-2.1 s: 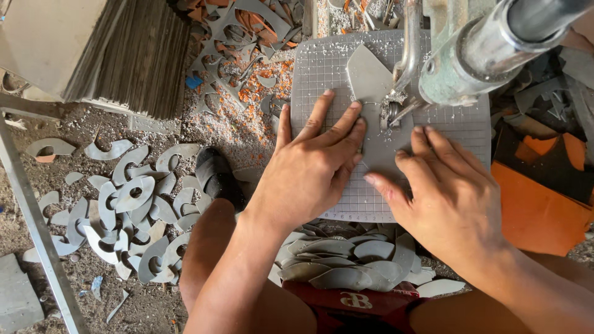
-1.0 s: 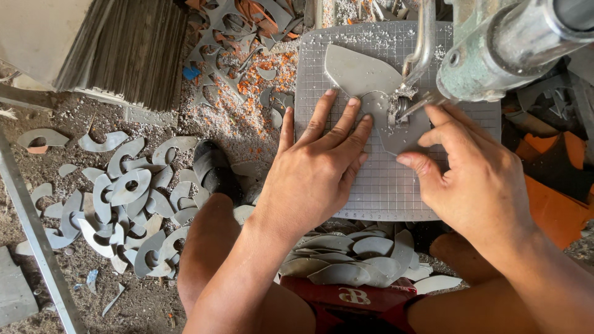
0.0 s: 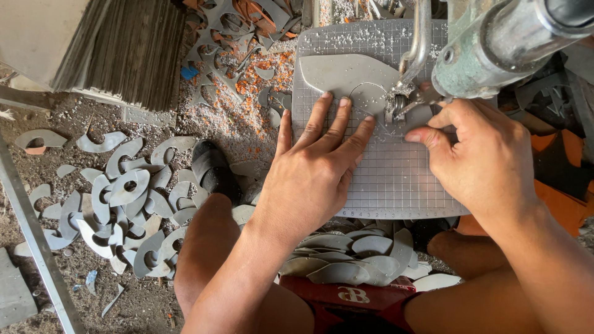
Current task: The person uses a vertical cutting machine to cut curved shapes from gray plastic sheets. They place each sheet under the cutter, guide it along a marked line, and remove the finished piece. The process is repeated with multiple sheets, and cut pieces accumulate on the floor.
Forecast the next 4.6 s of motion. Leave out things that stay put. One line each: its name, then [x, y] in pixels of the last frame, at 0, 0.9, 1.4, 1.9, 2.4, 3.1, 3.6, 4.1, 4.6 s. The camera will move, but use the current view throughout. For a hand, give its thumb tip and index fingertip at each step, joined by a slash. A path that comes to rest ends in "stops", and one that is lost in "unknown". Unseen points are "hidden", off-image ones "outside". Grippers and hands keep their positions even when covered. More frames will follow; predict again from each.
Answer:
gray curved plastic piece with arched notch: [366, 72] [357, 69] [350, 64] [203, 57] hidden hidden hidden hidden hidden
gray S-curved plastic piece: hidden hidden hidden hidden hidden [338, 247] [409, 161] [406, 141] [403, 142]
left hand: [346, 158]/[370, 119] [360, 156]/[369, 115] [359, 144]/[363, 100] [198, 101]/[175, 95] [115, 202]/[87, 205] [186, 144]/[162, 130] [359, 207]/[345, 175] [363, 180]/[352, 171] [365, 175]/[354, 166]
right hand: [417, 132]/[440, 126] [415, 110]/[426, 87] [432, 93]/[428, 71] unknown

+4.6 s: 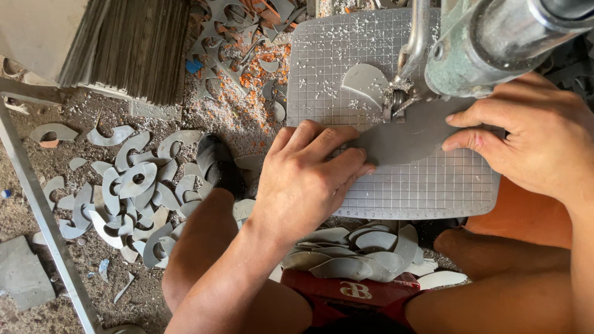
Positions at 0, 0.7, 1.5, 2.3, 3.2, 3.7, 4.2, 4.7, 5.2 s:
gray S-curved plastic piece: [408, 135] [404, 135] [403, 131] [403, 125] [399, 126] [400, 123] [399, 122] [396, 117] [395, 111]
small gray crescent offcut: [365, 82] [365, 82] [365, 82] [366, 59] [376, 38] [379, 29] [382, 18] [382, 7] [382, 7]
left hand: [367, 170]/[355, 161] [356, 153]/[339, 138] [351, 126]/[324, 97] [361, 155]/[344, 132] [392, 156]/[357, 94] [382, 142]/[359, 80] [373, 123]/[361, 65] [424, 189]/[374, 155] [415, 174]/[374, 150]
right hand: [456, 138]/[456, 119] [452, 148]/[456, 125] [428, 162]/[453, 130] [452, 164]/[451, 128] [441, 182]/[445, 153] [428, 186]/[434, 156] [397, 186]/[414, 159] [432, 162]/[430, 123] [427, 159]/[426, 108]

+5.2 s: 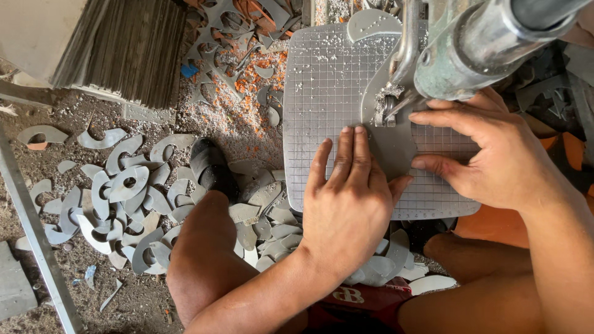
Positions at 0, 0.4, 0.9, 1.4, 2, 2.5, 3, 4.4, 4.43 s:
gray S-curved plastic piece: [385, 121] [385, 115] [385, 108] [385, 106] [387, 103] [385, 101] [382, 98] [369, 88] [369, 88]
left hand: [403, 181]/[364, 158] [398, 174]/[360, 154] [383, 169]/[355, 140] [376, 161]/[355, 125] [366, 151]/[359, 114] [365, 141]/[358, 107] [364, 132]/[358, 96] [361, 115]/[349, 90] [360, 115]/[348, 91]
right hand: [415, 167]/[414, 118] [409, 165]/[414, 115] [399, 163]/[420, 116] [400, 162]/[422, 116] [413, 146]/[420, 117] [413, 144]/[421, 115] [419, 138]/[426, 110] stops

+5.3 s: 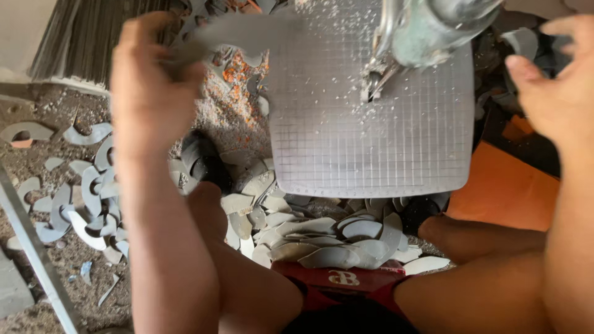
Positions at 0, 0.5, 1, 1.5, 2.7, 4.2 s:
gray S-curved plastic piece: [232, 37] [91, 172] stops
gray curved plastic piece with pointed tip: hidden hidden [321, 232] [364, 167] [356, 117] [372, 114]
left hand: [186, 71]/[157, 24] [79, 175]/[71, 175] [145, 144]/[126, 133] [315, 190]/[319, 155] [324, 136]/[312, 87] [346, 146]/[327, 100]
right hand: [507, 69]/[531, 51] [359, 228]/[357, 210] [339, 234]/[332, 227] [419, 148]/[413, 133] [399, 156]/[395, 131] [412, 122]/[429, 93]

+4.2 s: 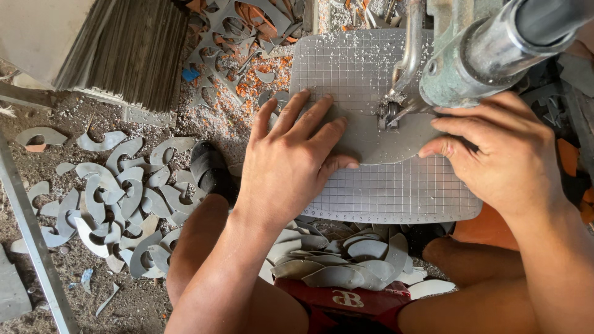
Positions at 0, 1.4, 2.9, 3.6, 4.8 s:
gray curved plastic piece with pointed tip: [381, 137] [387, 131] [379, 128] [383, 117] [382, 108]
left hand: [354, 166]/[338, 122] [383, 165]/[370, 135] [358, 189]/[353, 153] [383, 191]/[376, 161] [346, 158]/[358, 123]
right hand: [419, 147]/[437, 120] [433, 98]/[444, 84] [407, 149]/[419, 125] [412, 134]/[417, 117] [379, 180]/[411, 151]

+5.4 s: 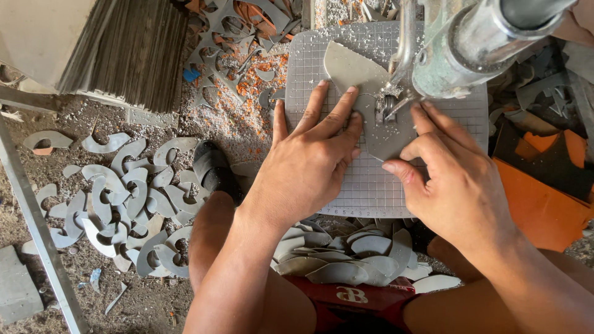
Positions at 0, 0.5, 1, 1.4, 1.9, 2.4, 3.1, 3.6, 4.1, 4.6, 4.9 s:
gray curved plastic piece with pointed tip: [377, 95] [372, 84] [370, 80] [365, 76] [356, 74] [350, 72] [346, 70] [345, 68] [331, 56] [128, 184] [119, 183]
left hand: [350, 152]/[357, 121] [355, 156]/[358, 124] [367, 164]/[358, 120] [371, 166]/[355, 120] [376, 165]/[349, 113] [380, 164]/[349, 111] [385, 157]/[347, 108] [385, 159]/[347, 102] [278, 95]/[261, 75] [91, 204]/[91, 203] [103, 189]/[112, 193]
right hand: [391, 165]/[409, 147] [398, 154]/[416, 120] [403, 150]/[422, 129] [408, 140]/[421, 109] [408, 133]/[426, 126] [405, 122]/[426, 120] [405, 110]/[422, 100] [417, 104]/[427, 95] [468, 68]/[477, 48] [377, 205]/[381, 202] [332, 239]/[338, 225]

